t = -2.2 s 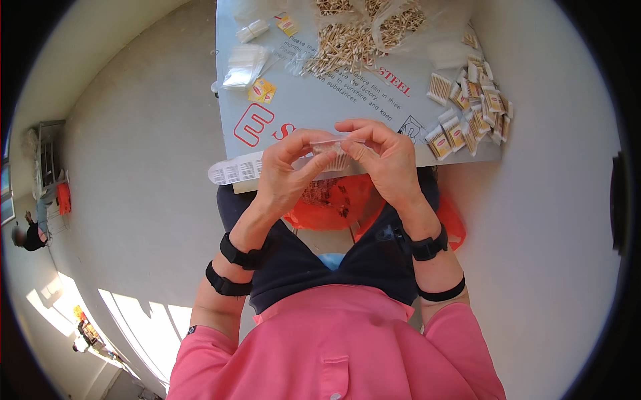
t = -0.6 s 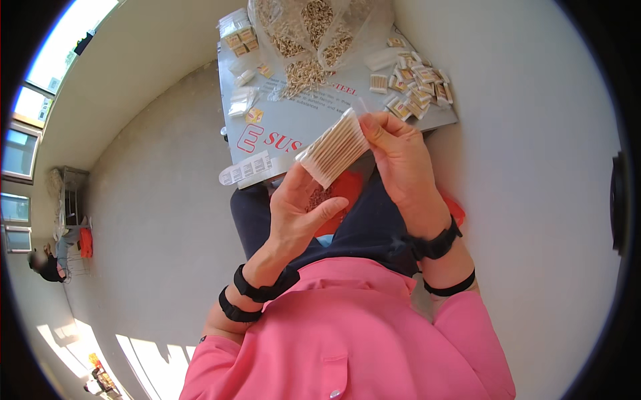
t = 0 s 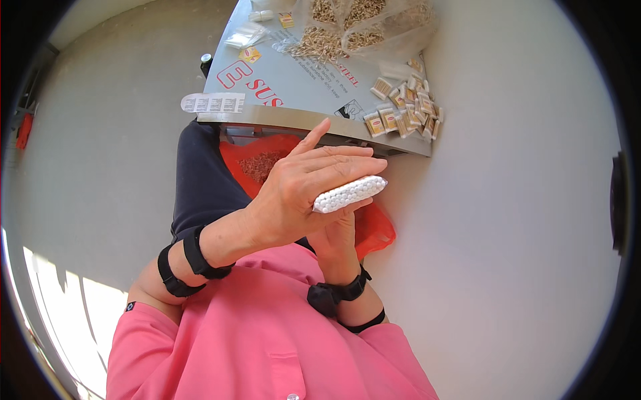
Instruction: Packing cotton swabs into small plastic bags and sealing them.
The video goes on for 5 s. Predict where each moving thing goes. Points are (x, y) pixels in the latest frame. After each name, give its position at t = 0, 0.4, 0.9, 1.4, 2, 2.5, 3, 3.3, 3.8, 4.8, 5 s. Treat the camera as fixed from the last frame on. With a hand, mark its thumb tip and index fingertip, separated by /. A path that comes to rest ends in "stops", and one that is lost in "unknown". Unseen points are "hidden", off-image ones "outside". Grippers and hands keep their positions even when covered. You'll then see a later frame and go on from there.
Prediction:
small clear bag of cotton swabs with yellow label: (349, 194) (328, 202) (330, 211) (325, 205) (312, 153) (287, 185) (284, 190) (285, 188) stops
left hand: (359, 201)/(377, 171) (343, 213)/(354, 183) (331, 208)/(349, 181) (320, 203)/(345, 176) (304, 195)/(301, 154) (266, 186)/(283, 163) (269, 189)/(286, 168) (267, 186)/(284, 168) (271, 187)/(284, 169) (271, 185)/(285, 169) (271, 189)/(284, 174)
right hand: (350, 187)/(329, 163) (334, 199)/(313, 176) (326, 200)/(310, 181) (321, 200)/(309, 182) (315, 174)/(304, 163) (284, 191)/(288, 165) (287, 194)/(288, 175) (286, 192)/(289, 173) (285, 187)/(289, 169) (278, 194)/(283, 169) (280, 193)/(284, 172)

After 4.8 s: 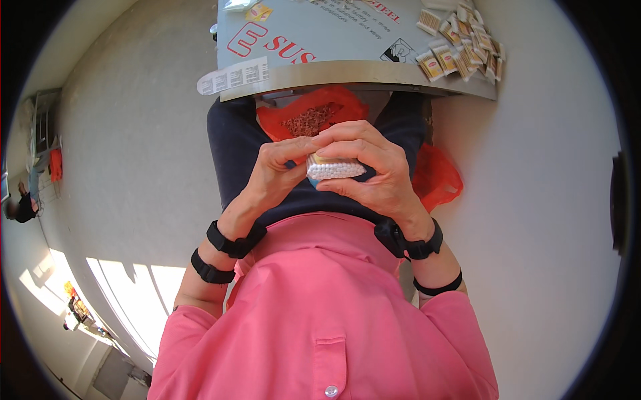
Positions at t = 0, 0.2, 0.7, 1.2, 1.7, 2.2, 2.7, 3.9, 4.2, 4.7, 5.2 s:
small clear bag of cotton swabs with yellow label: (335, 168) (336, 167) (340, 165) (344, 170) (345, 166) (346, 164) (343, 159) (344, 170) (342, 167) (342, 171) (331, 149)
left hand: (317, 164)/(329, 142) (318, 168)/(329, 148) (324, 166)/(336, 146) (324, 168)/(338, 148) (325, 167)/(340, 147) (327, 168)/(342, 148) (331, 163)/(343, 144) (328, 175)/(344, 156) (328, 170)/(342, 148) (324, 172)/(338, 153) (322, 157)/(333, 136)
right hand: (323, 182)/(324, 155) (326, 180)/(325, 158) (330, 186)/(332, 144) (330, 186)/(331, 162) (331, 189)/(336, 138) (349, 187)/(354, 146) (364, 169)/(357, 139) (346, 178)/(343, 158) (342, 175)/(341, 155) (342, 181)/(339, 160) (332, 161)/(335, 122)

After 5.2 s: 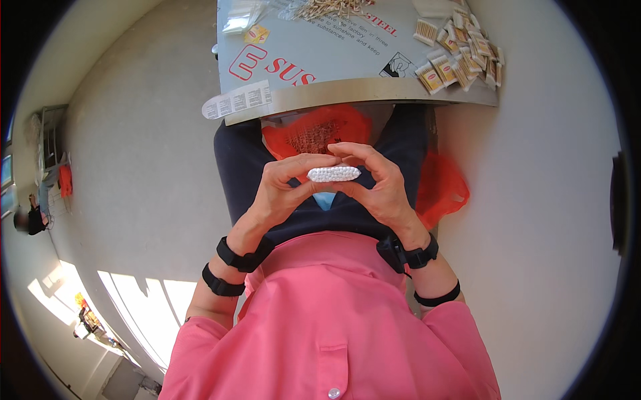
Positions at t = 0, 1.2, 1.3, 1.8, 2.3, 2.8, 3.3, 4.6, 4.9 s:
small clear bag of cotton swabs with yellow label: (334, 174) (321, 84) (322, 90) (349, 150) (374, 226) (403, 271) (381, 222) (296, 80) (297, 40)
left hand: (325, 182)/(334, 161) (306, 90)/(299, 68) (312, 98)/(302, 68) (315, 179)/(314, 123) (388, 276)/(401, 213) (416, 274)/(444, 253) (388, 258)/(409, 230) (257, 71)/(283, 61) (257, 90)/(268, 84)
right hand: (335, 186)/(336, 149) (354, 55)/(338, 58) (348, 59)/(335, 59) (402, 148)/(399, 122) (416, 215)/(400, 183) unknown

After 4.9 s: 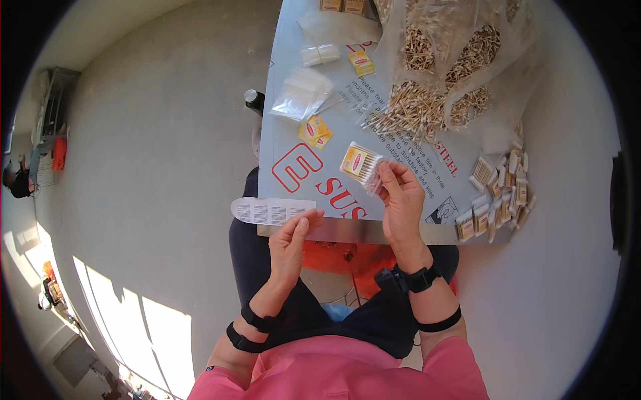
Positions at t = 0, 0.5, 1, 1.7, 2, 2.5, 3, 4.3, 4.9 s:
small clear bag of cotton swabs with yellow label: (363, 167) (349, 69) stops
empty clear zip bag: (351, 105) (348, 103) (349, 137) (331, 303) (319, 349) (323, 367) (287, 337) (287, 314) (269, 279)
left hand: (305, 219)/(316, 209) (316, 225)/(326, 218) (305, 222)/(308, 201) (265, 288)/(273, 276) (290, 327)/(303, 312) (304, 351)/(311, 342) (250, 316)/(261, 304) (300, 313)/(296, 315) (277, 277)/(268, 276)
right hand: (387, 164)/(383, 162) (356, 102)/(366, 94) (357, 145)/(358, 143) (356, 299)/(356, 288) (351, 331)/(349, 317) (340, 345)/(337, 332) (329, 328)/(316, 316) (310, 309)/(310, 302) (286, 274)/(289, 269)

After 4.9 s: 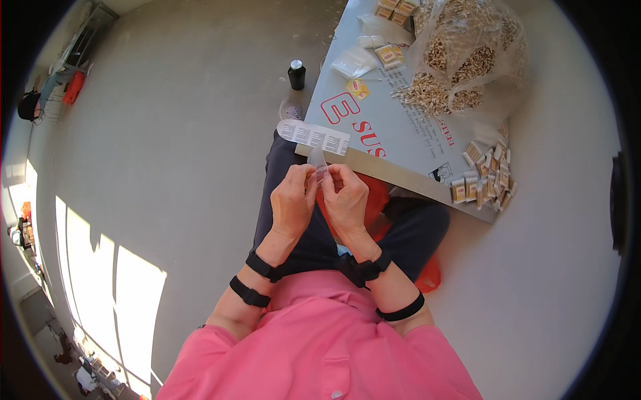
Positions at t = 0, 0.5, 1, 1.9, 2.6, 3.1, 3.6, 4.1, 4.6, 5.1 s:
empty clear zip bag: (317, 164) (279, 141) (274, 125) (271, 132) (283, 135) (288, 136) (294, 128) stops
bunch of loose cotton swabs: hidden hidden hidden hidden hidden hidden (417, 94) (408, 105) (408, 109) (408, 111)
left hand: (315, 178)/(310, 171) (273, 144)/(270, 144) (270, 132)/(268, 132) (268, 136)/(244, 147) (295, 144)/(280, 149) (282, 147)/(287, 149) (411, 133)/(415, 119) (406, 124)/(413, 119) (404, 126)/(416, 115) (398, 108)/(412, 103)
right hand: (325, 173)/(328, 171) (315, 163)/(315, 156) (307, 118)/(304, 115) (289, 124)/(285, 118) (301, 125)/(294, 115) (343, 128)/(343, 121) (423, 143)/(428, 134) (413, 144)/(419, 133) stops

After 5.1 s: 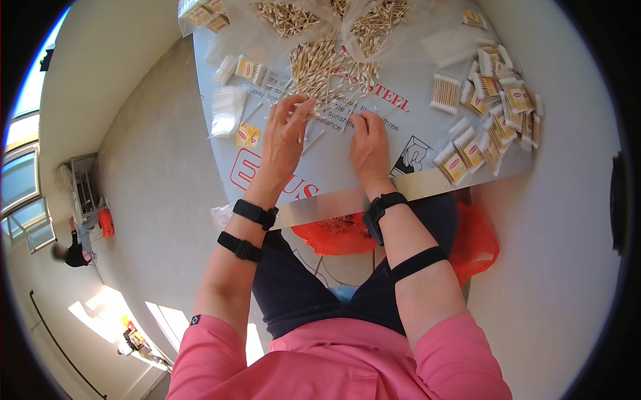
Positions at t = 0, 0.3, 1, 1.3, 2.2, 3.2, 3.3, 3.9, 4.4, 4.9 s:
bunch of loose cotton swabs: (319, 108) (306, 133) (309, 184) (332, 165) (326, 182) (319, 176) (320, 180) (333, 181) (323, 189) (321, 191)
left hand: (299, 121)/(307, 102) (303, 181)/(311, 162) (320, 188)/(315, 180) (348, 177)/(339, 167) (327, 196)/(327, 182) (328, 196)/(327, 186) (329, 196)/(329, 184) (330, 199)/(330, 185) (321, 203)/(321, 191) (322, 197)/(308, 180)
right hand: (356, 130)/(354, 117) (358, 130)/(356, 117) (330, 176)/(325, 169) (343, 150)/(340, 146) (342, 178)/(339, 173) (329, 155)/(316, 150) (340, 140)/(329, 134) (339, 168)/(333, 160) (322, 158)/(324, 151) (333, 172)/(332, 161)

